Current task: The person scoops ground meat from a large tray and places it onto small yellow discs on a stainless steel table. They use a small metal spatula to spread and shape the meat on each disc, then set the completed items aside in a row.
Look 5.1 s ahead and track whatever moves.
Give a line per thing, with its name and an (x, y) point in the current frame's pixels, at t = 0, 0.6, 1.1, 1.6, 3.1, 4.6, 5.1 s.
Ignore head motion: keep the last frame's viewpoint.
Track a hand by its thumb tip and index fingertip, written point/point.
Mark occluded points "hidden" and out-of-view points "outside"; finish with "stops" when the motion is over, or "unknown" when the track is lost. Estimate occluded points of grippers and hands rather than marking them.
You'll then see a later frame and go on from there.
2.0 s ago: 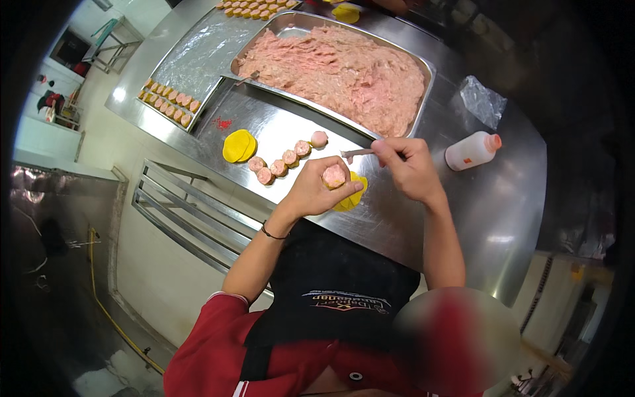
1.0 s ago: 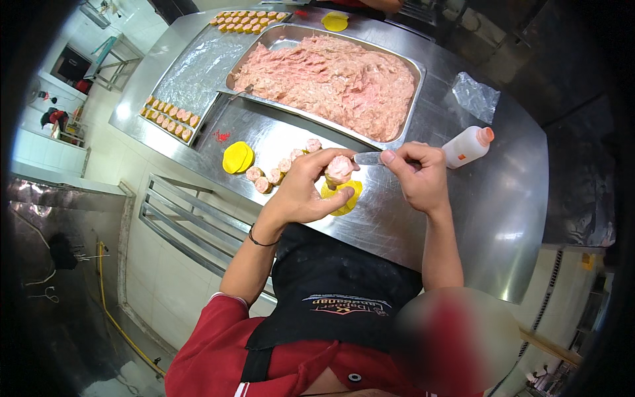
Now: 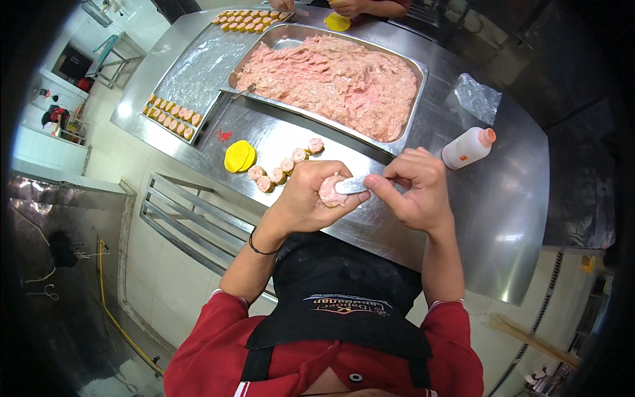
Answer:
small metal spatula: (356, 185) (353, 179) (356, 183) (348, 191) (349, 194) (378, 169) (427, 177)
meat dumpling in yellow wrapper: (333, 192) (334, 193) (337, 195) (338, 199) (340, 191) (345, 192) (322, 200)
left hand: (360, 200)/(348, 185) (361, 197)/(346, 185) (366, 207)/(349, 196) (367, 211)/(351, 196) (361, 200)/(347, 189) (369, 203)/(358, 180) (350, 204)/(336, 201)
right hand: (371, 178)/(391, 184) (363, 176)/(384, 185) (366, 184)/(392, 186) (363, 186)/(395, 195) (361, 188)/(387, 201) (384, 170)/(403, 183) (434, 188)/(433, 190)

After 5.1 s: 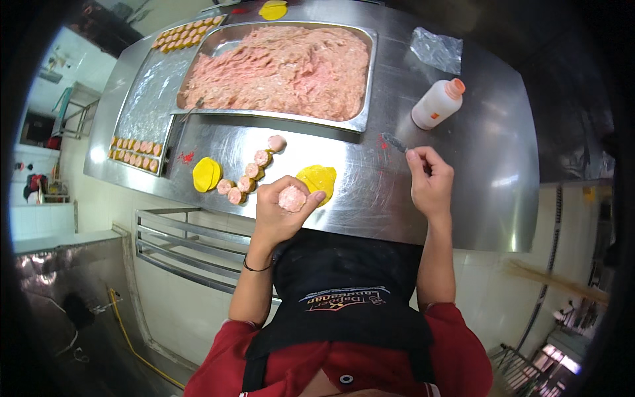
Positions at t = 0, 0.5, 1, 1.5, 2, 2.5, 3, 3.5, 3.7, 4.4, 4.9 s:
small metal spatula: (399, 146) (390, 159) (389, 157) (348, 175) (349, 178) (373, 167) (393, 169) stops
meat dumpling in yellow wrapper: (292, 198) (307, 207) (308, 202) (317, 176) (323, 179) (320, 190) (223, 167) (231, 168) (235, 171) (231, 175) (231, 175)
left hand: (322, 195)/(307, 196) (328, 204)/(318, 206) (328, 203)/(321, 201) (342, 178)/(327, 173) (344, 184)/(332, 176) (338, 201)/(331, 188) (237, 172)/(225, 159) (235, 171)/(232, 161) (236, 182)/(236, 168) (322, 195)/(322, 177) (327, 191)/(325, 184)
right hand: (409, 155)/(409, 158) (400, 171)/(399, 169) (398, 168)/(395, 168) (367, 186)/(364, 179) (367, 187)/(363, 180) (378, 179)/(377, 175) (402, 185)/(399, 182) stops

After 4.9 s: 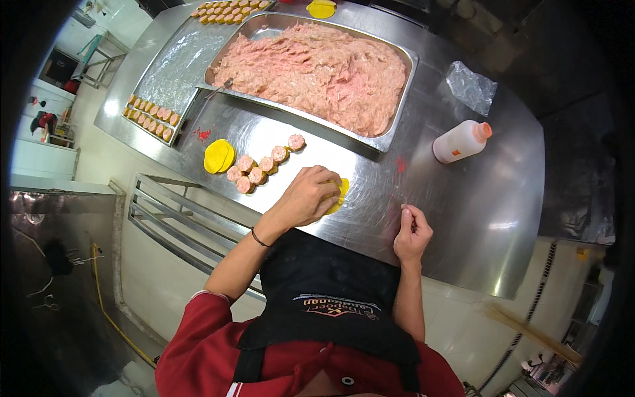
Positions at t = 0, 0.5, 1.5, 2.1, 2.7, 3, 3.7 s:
small metal spatula: (402, 195) (383, 79) (382, 90) (372, 104) (356, 125) (348, 145) (361, 89)
yellow disc dumpling wrapper: (338, 192) (297, 200) (304, 203) (302, 200) (320, 143) (343, 143) (286, 178)
left hand: (336, 201)/(336, 194) (304, 195)/(302, 195) (303, 193)/(295, 200) (300, 193)/(296, 187) (305, 137)/(316, 126) (319, 133)/(342, 123) (282, 174)/(287, 164)
right hand: (406, 209)/(405, 206) (398, 85)/(398, 87) (390, 90)/(386, 92) (370, 84)/(369, 85) (370, 136)/(358, 128) (363, 174)/(353, 147) (380, 101)/(378, 98)

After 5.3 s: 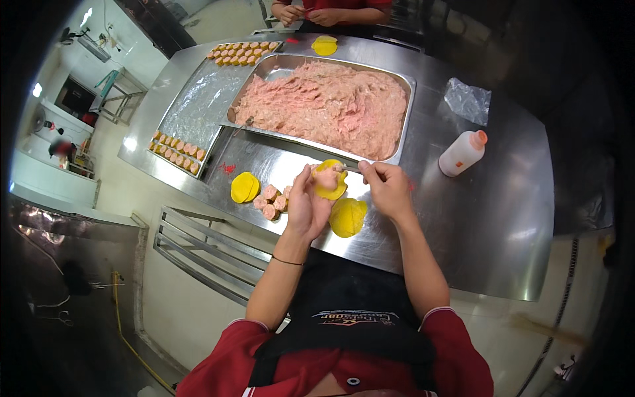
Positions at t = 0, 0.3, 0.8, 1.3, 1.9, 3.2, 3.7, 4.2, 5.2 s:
small metal spatula: (348, 168) (345, 177) (348, 195) (399, 184) (375, 136) (347, 125) (356, 131) (352, 144) (357, 112)
yellow disc dumpling wrapper: (328, 180) (333, 174) (336, 198) (341, 204) (313, 220) (312, 229) stops
left hand: (303, 166)/(331, 162) (309, 160)/(339, 152) (356, 215)/(352, 199) (369, 220)/(349, 207) (334, 222)/(322, 220) stops
right hand: (362, 164)/(365, 180) (353, 177)/(363, 189) (353, 195)/(368, 199) (375, 186)/(393, 189) (390, 146)/(390, 146) (360, 126)/(359, 128) (370, 137)/(372, 140) (367, 145)/(368, 146) (366, 118)/(364, 118)

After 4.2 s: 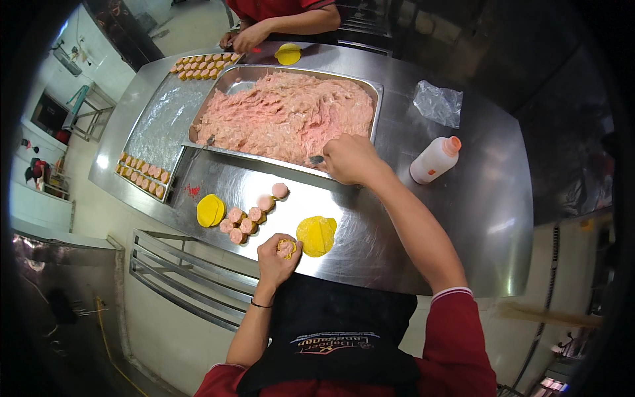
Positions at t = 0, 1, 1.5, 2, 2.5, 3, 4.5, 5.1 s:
small metal spatula: (317, 159) (321, 124) (326, 138) (365, 167) (374, 192) (390, 203) (356, 202) (346, 223)
yellow disc dumpling wrapper: (286, 248) (287, 248) (286, 247) (267, 237) (264, 235) (273, 242) (315, 222) (334, 227)
left hand: (299, 243)/(292, 242) (301, 243)/(293, 242) (300, 242)/(292, 241) (284, 230)/(277, 233) (277, 230)/(271, 231) (287, 236)/(278, 234) (335, 222)/(325, 215) (355, 232)/(338, 228)
right hand: (333, 159)/(334, 159) (331, 130)/(329, 129) (340, 144)/(341, 139) (372, 173)/(367, 181) (379, 201)/(376, 204) (395, 207)/(392, 208) (364, 206)/(366, 206) (349, 216)/(363, 220)

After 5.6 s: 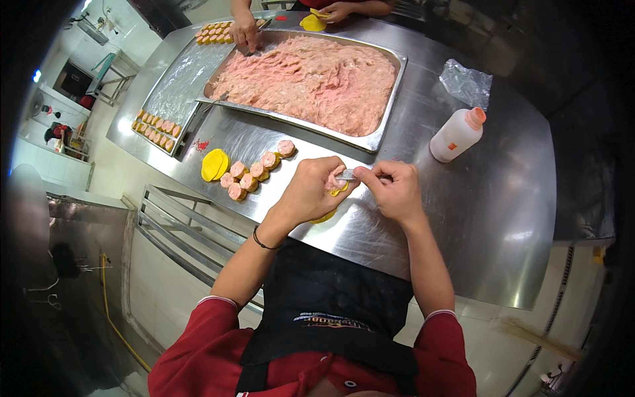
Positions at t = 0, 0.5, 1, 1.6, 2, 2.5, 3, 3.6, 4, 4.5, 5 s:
small metal spatula: (348, 175) (352, 167) (375, 137) (384, 110) (326, 166) (352, 159) (384, 148) (381, 153) (379, 156) (390, 154) (364, 155)
yellow disc dumpling wrapper: (336, 182) (338, 176) (331, 181) (310, 193) (324, 177) (327, 174) (346, 174) (353, 179) (347, 176) (336, 175) (331, 177)
left hand: (356, 185)/(336, 180) (361, 183)/(341, 176) (353, 186)/(336, 182) (332, 194)/(322, 188) (351, 180)/(337, 175) (356, 177)/(332, 171) (352, 194)/(363, 163) (384, 193)/(378, 168) (379, 184)/(353, 176) (370, 188)/(353, 176) (364, 179)/(328, 177)
right hand: (354, 171)/(371, 181) (358, 164)/(371, 174) (383, 137)/(377, 160) (399, 106)/(407, 110) (338, 157)/(362, 162) (361, 147)/(383, 155) (394, 140)/(411, 152) (389, 147)/(406, 155) (390, 147)/(417, 156) (397, 143)/(416, 154) (377, 148)/(402, 157)

